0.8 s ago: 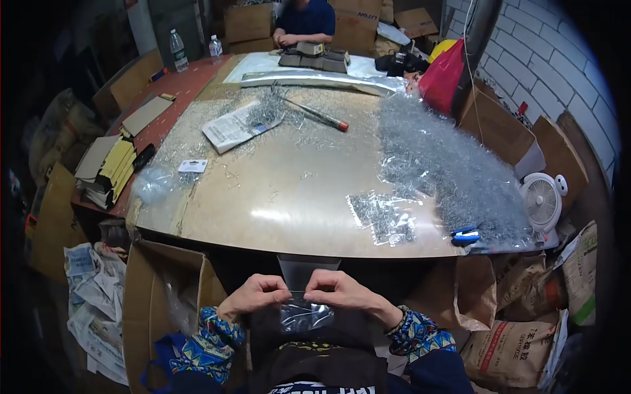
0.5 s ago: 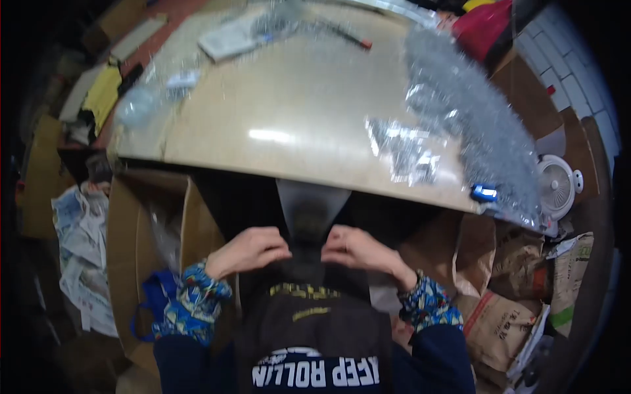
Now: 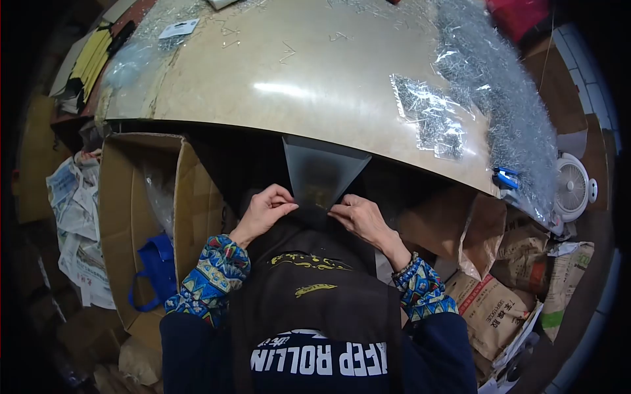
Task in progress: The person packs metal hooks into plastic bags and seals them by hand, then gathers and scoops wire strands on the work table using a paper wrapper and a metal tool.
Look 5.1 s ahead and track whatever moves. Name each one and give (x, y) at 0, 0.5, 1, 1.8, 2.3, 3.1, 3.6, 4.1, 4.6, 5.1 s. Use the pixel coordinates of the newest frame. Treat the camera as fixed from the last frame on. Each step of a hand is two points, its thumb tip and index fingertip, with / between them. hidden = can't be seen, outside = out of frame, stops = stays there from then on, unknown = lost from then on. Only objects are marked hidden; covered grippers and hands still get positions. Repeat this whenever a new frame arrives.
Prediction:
small clear plastic bag: (312, 211) (309, 210) (308, 200) (309, 200) (305, 209) (312, 211) (304, 221) (293, 208) (405, 106) (434, 112)
handful of metal hooks: hidden hidden (358, 2) (314, 36) (320, 71) (303, 193) (304, 219) (293, 208) (405, 106) (434, 112)
left hand: (293, 206)/(291, 201) (294, 195)/(296, 191) (295, 194)/(298, 192) (296, 192)/(298, 190) (293, 191)/(303, 186) (302, 220)/(311, 206) (301, 228)/(315, 212) (296, 210)/(305, 201) (383, 124)/(390, 82) (416, 127)/(448, 81)
right hand: (334, 216)/(334, 210) (317, 135)/(313, 121) (331, 6)/outside (294, 50)/(302, 26) (323, 63)/(324, 46) (325, 185)/(309, 171) (317, 219)/(304, 201) (293, 188)/(299, 173) (438, 102)/(444, 105) (426, 134)/(450, 124)

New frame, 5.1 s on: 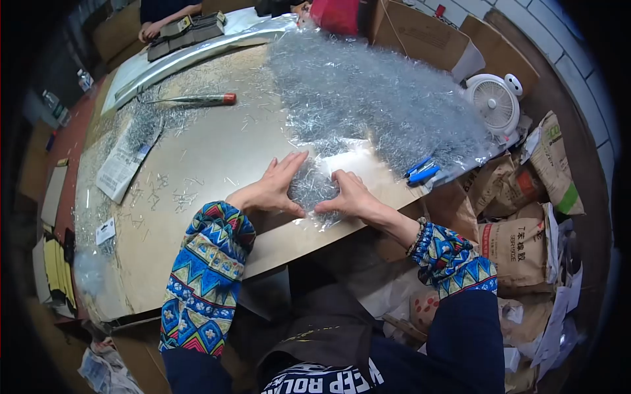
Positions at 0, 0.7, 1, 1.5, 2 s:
small pile of bagged hooks: (321, 177) (333, 121) (329, 127) hidden hidden
left hand: (303, 215)/(305, 152) (336, 141)/(306, 99) (331, 147)/(299, 102) (175, 192)/(169, 180) (120, 167)/(122, 168)
right hand: (318, 210)/(335, 179) (355, 123)/(349, 106) (340, 145)/(339, 138) (330, 170)/(325, 161) (230, 110)/(217, 98)

